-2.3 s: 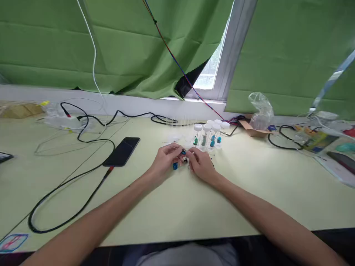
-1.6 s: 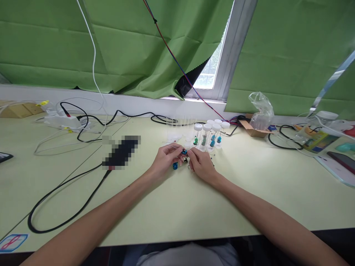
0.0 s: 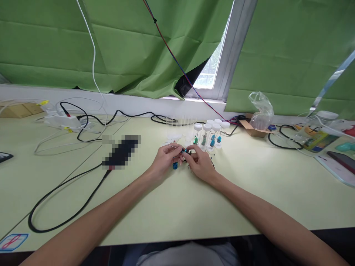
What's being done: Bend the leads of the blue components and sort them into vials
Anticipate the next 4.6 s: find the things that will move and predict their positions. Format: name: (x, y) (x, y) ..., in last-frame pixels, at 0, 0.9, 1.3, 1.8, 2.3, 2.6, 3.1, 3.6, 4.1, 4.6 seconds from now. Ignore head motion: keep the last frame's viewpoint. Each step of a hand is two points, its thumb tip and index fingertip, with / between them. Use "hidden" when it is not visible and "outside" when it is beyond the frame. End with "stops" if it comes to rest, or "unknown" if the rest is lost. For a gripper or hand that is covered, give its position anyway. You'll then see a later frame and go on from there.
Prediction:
right hand: (184, 154)/(185, 153) (184, 154)/(186, 152) (185, 154)/(185, 156) (189, 150)/(189, 162) (185, 154)/(186, 154) (187, 151)/(187, 159) (187, 151)/(186, 157) (185, 154)/(185, 155) (187, 152)/(189, 161) (186, 153)/(186, 155)

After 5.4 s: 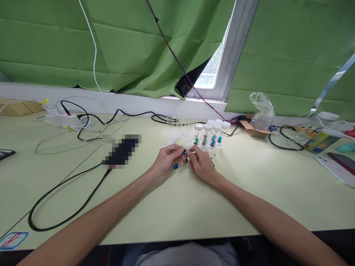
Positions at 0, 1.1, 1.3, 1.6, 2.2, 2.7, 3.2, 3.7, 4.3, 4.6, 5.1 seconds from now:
blue component with metal lead: (185, 151) (185, 150) (182, 150) (181, 155) (182, 160) (183, 161) stops
clear vial with white base: hidden hidden hidden hidden hidden (201, 148) (201, 148) (201, 149) (200, 149) (197, 151) (189, 157)
left hand: (186, 149)/(185, 151) (186, 146)/(186, 151) (184, 145)/(182, 149) (184, 152)/(182, 157) (186, 162)/(185, 166) (191, 162)/(185, 166) (180, 145)/(183, 149) (178, 147)/(180, 145) (174, 146)/(181, 143) (183, 151)/(185, 143) (188, 163)/(192, 145)
right hand: (188, 152)/(189, 157) (186, 153)/(186, 153) (189, 150)/(189, 151) (190, 151)/(189, 153) (194, 148)/(192, 150) (207, 139)/(208, 138) (203, 139)/(212, 131) (201, 142)/(209, 133) (201, 141)/(207, 136) (194, 147)/(201, 141) (187, 157)/(193, 147)

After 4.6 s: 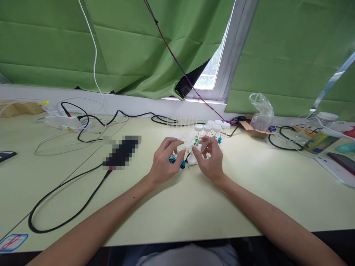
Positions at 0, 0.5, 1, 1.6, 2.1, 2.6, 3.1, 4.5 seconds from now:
blue component with metal lead: (183, 164) (183, 164) (183, 164) (183, 164) (183, 164) (184, 163) (184, 163) (192, 149)
clear vial with white base: (197, 152) (189, 158) (186, 158) (176, 147) (177, 147) (176, 146) (176, 146) (174, 150)
left hand: (183, 152)/(186, 144) (189, 164)/(192, 146) (188, 161)/(189, 146) (177, 149)/(176, 139) (177, 150)/(178, 143) (176, 151)/(176, 143) (175, 151)/(177, 144) (171, 151)/(176, 144)
right hand: (194, 148)/(201, 142) (187, 158)/(193, 148) (200, 154)/(193, 147) (187, 154)/(183, 148) (185, 156)/(185, 157) (187, 154)/(194, 163) (186, 155)/(183, 156) (207, 141)/(204, 147)

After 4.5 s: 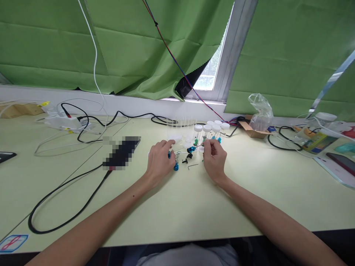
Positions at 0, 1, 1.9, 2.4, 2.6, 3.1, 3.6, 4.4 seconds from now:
blue component with metal lead: (191, 149) (185, 149) (182, 153) stops
clear vial with white base: (174, 150) (178, 155) (179, 156) stops
left hand: (171, 151)/(176, 145) (179, 155)/(184, 149) stops
right hand: (206, 142)/(204, 148) (202, 144)/(199, 147) (198, 144)/(196, 149) stops

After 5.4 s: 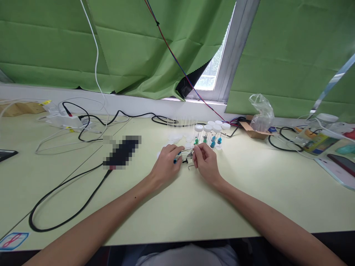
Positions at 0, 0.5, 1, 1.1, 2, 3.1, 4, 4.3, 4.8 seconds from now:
right hand: (195, 146)/(195, 154) (194, 146)/(195, 155) (194, 147)/(196, 155) (194, 146)/(195, 155) (195, 142)/(193, 148) (192, 146)/(187, 147) stops

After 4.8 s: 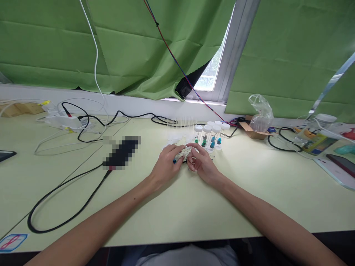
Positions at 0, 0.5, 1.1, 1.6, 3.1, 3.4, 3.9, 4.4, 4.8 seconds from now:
blue component with metal lead: (175, 160) (175, 160) (175, 164) hidden (171, 156) (168, 152) (167, 152) (171, 157) (172, 158)
clear vial with white base: (181, 155) (181, 156) (182, 158) (184, 158) (178, 151) (172, 144) (170, 145) (171, 152) (172, 153)
left hand: (181, 156)/(186, 148) (181, 156)/(189, 150) (181, 160)/(191, 154) (182, 161)/(191, 158) (177, 152)/(183, 146) (175, 145)/(175, 138) (179, 145)/(174, 140) (177, 139)/(173, 145) (179, 140)/(175, 144)
right hand: (191, 148)/(188, 147) (188, 154)/(187, 148) (185, 159)/(188, 152) (184, 160)/(187, 154) (188, 150)/(190, 146) (187, 155)/(186, 153) (182, 165)/(179, 160) (187, 163)/(183, 159) (187, 163)/(184, 161)

